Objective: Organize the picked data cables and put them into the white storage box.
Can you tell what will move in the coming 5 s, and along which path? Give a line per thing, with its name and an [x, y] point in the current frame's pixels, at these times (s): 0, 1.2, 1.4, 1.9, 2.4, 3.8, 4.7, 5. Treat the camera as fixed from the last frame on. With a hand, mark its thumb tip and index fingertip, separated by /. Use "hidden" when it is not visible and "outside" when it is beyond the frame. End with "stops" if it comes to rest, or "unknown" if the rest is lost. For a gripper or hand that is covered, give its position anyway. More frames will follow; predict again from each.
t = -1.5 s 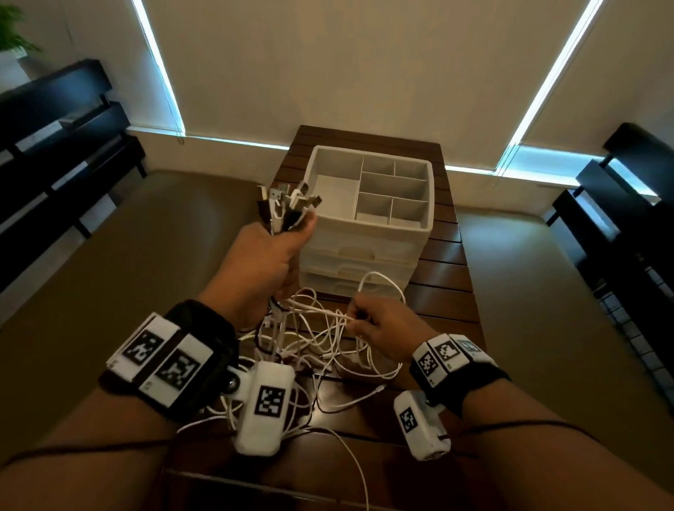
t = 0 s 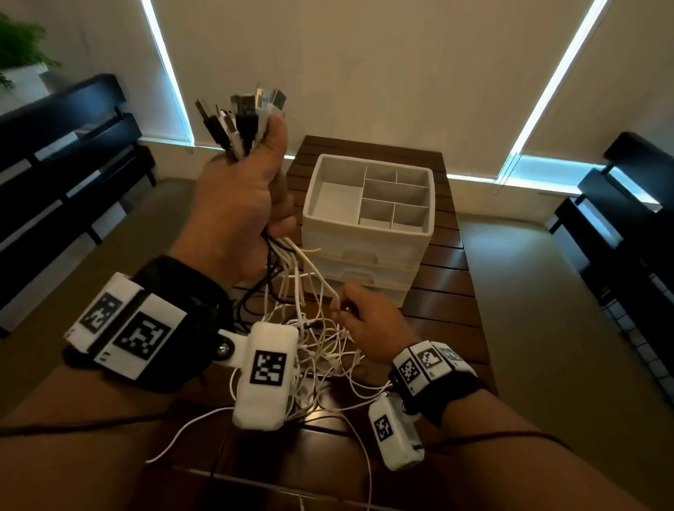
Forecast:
bundle of white and black data cables: [293, 284] [294, 319] [295, 317] [292, 315] [311, 314] [319, 336] [325, 340] [324, 341]
left hand: [283, 117]/[265, 172] [314, 228]/[310, 232] [317, 229]/[311, 238] [305, 217]/[302, 227] [339, 232]/[335, 239] [324, 270]/[317, 278] [349, 302]/[337, 303] [333, 286]/[324, 298]
right hand: [336, 312]/[336, 311] [371, 330]/[378, 333] [368, 317]/[365, 314] [371, 331]/[382, 325] [339, 307]/[336, 305] [378, 281]/[374, 286] [358, 292]/[358, 277] [368, 307]/[371, 296]

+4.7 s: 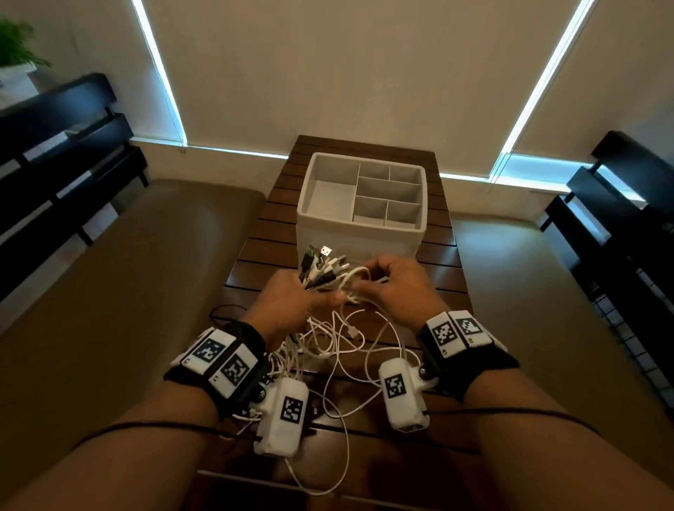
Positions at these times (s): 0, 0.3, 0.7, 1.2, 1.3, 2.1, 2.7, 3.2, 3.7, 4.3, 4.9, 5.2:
bundle of white and black data cables: [321, 335] [320, 336] [325, 336] [329, 343] [328, 343] [329, 331] [325, 337] [322, 339] [321, 338] [310, 330] [319, 333] [300, 322]
left hand: [344, 297]/[333, 298] [328, 282]/[319, 294] [333, 281]/[334, 295] [340, 293]/[338, 311] [339, 291]/[336, 311] [339, 300]/[327, 312] [323, 275]/[325, 295] [315, 263]/[319, 285] [333, 276]/[331, 289] [311, 275]/[310, 279] [335, 265]/[331, 281] [330, 241]/[329, 254]
right hand: [354, 288]/[353, 272] [363, 303]/[366, 291] [351, 293]/[360, 288] [362, 297]/[368, 295] [366, 296]/[371, 296] [366, 270]/[368, 295] [362, 322]/[349, 280] [383, 340]/[382, 344] [340, 306]/[355, 298] [405, 286]/[404, 297] [332, 301]/[336, 296] [372, 327]/[376, 334]

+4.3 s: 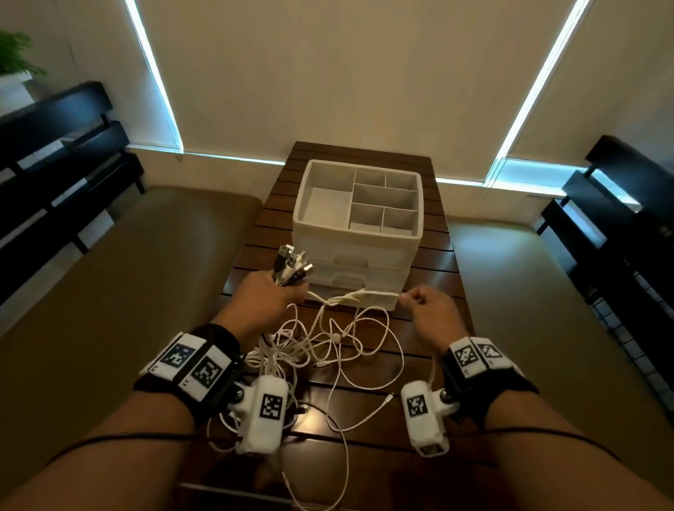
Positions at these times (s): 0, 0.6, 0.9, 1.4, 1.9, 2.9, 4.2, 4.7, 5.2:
bundle of white and black data cables: [305, 339] [315, 344] [295, 332] [287, 332] [264, 331] [291, 384] [293, 381] [309, 368] [317, 354]
left hand: [306, 284]/[305, 288] [330, 274]/[326, 290] [324, 250]/[324, 263] [299, 244]/[297, 257] [310, 216]/[299, 214] [305, 319]/[288, 332] [299, 317]/[291, 334] [327, 306]/[328, 315] [336, 306]/[333, 308]
right hand: [402, 294]/[401, 304] [328, 310]/[332, 305] [369, 335]/[373, 343] [402, 286]/[397, 292] [371, 355]/[369, 355] [384, 376]/[379, 374] [358, 377]/[353, 368] [343, 327]/[346, 327] [358, 283]/[362, 279]

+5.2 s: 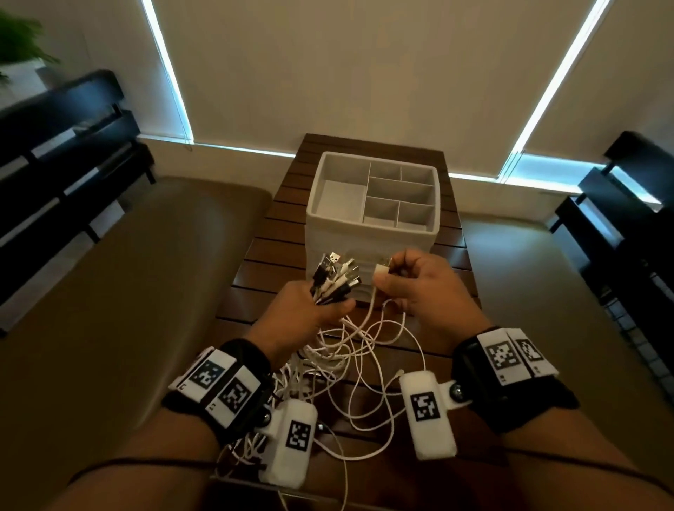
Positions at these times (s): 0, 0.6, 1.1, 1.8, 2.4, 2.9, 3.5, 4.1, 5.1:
bundle of white and black data cables: [332, 350] [340, 347] [336, 346] [285, 339] [272, 348] [254, 352] [254, 384] [244, 381] [284, 348]
left hand: [352, 302]/[348, 304] [354, 262]/[361, 293] [344, 245]/[335, 293] [286, 211]/[272, 247] [271, 192]/[254, 214] [241, 271]/[223, 266] [236, 372]/[225, 361] [230, 361]/[216, 352] [300, 283]/[293, 297]
right hand: [375, 278]/[380, 275] [352, 283]/[365, 265] [333, 314]/[341, 293] [384, 313]/[389, 325] [376, 283]/[380, 291] [370, 341]/[362, 340] [325, 334]/[318, 296] [311, 333]/[321, 337] [349, 287]/[340, 294]

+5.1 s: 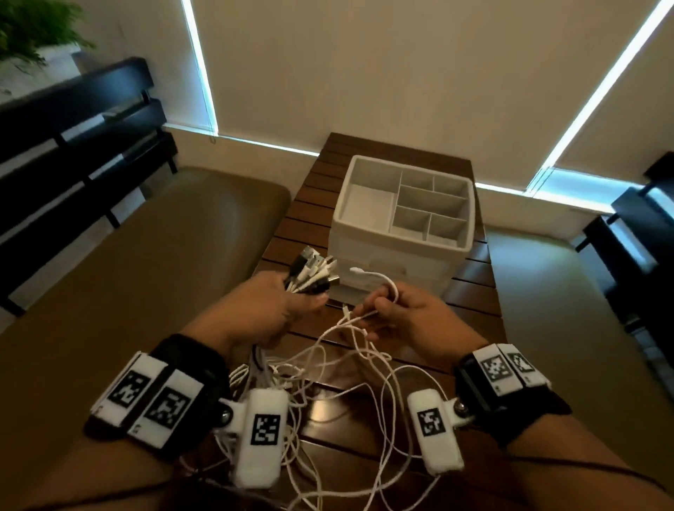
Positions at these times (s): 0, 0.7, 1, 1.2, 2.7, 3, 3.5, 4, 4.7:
bundle of white and black data cables: [305, 363] [334, 371] [331, 363] [301, 360] [289, 360] [308, 346] [301, 330] [276, 317] [325, 345]
left hand: [327, 297]/[318, 310] [373, 294]/[359, 309] [366, 271]/[356, 285] [324, 259]/[323, 274] [303, 232]/[274, 254] [360, 253]/[358, 244] [350, 211]/[332, 225] [282, 176]/[267, 200] [352, 245]/[346, 272]
right hand: [376, 303]/[367, 310] [342, 360]/[339, 354] [355, 343]/[367, 357] [380, 333]/[390, 345] [440, 401]/[441, 405] [421, 318]/[419, 314] [438, 301]/[431, 303] [481, 346]/[489, 364] [474, 274]/[449, 258]

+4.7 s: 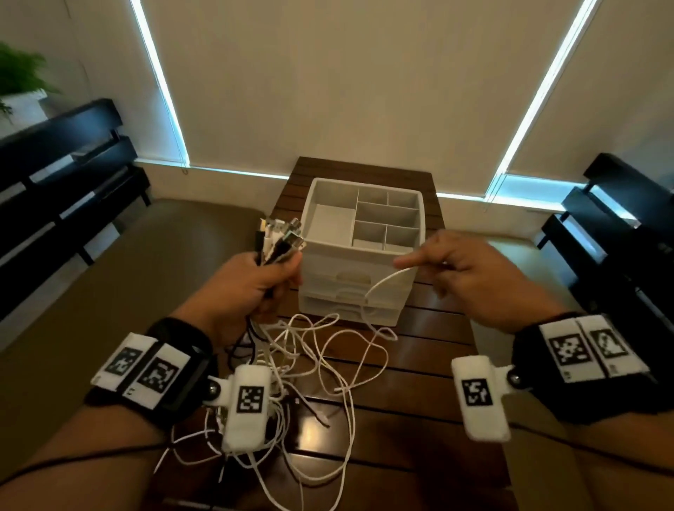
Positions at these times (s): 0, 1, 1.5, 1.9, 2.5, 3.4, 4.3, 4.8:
bundle of white and black data cables: [286, 348] [313, 342] [363, 194] [389, 174] [355, 208] [330, 217] [368, 207] [384, 179]
left hand: [304, 257]/[302, 281] [349, 209]/[336, 229] outside unknown
right hand: [412, 273]/[389, 261] [297, 310]/[296, 300] [352, 217]/[361, 226] [392, 228]/[391, 227] [333, 224]/[342, 177] [354, 252]/[359, 252] [335, 257]/[342, 264] [397, 221]/[392, 229]

